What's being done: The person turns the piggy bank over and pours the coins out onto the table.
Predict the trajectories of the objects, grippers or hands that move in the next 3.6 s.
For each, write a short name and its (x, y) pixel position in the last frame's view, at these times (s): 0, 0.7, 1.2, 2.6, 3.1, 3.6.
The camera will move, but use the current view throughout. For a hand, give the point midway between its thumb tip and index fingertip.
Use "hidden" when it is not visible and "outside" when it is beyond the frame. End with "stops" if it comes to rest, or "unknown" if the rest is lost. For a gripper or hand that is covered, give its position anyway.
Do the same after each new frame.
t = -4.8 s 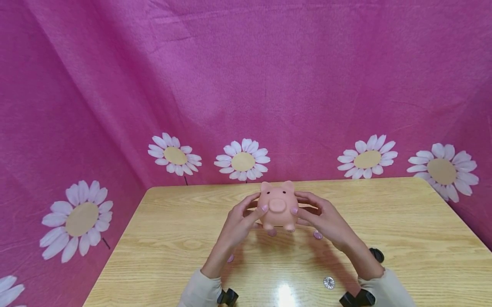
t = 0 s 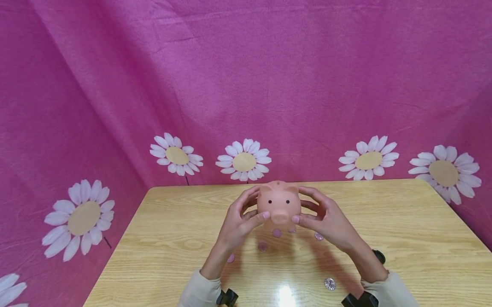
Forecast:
pink piggy bank: (279, 204) (279, 198) (280, 205) (274, 211) (257, 213) (246, 215)
left hand: (269, 196) (270, 198) (271, 201) (266, 203) (251, 204) (240, 205)
right hand: (294, 201) (295, 202) (294, 203) (286, 207) (269, 209) (258, 210)

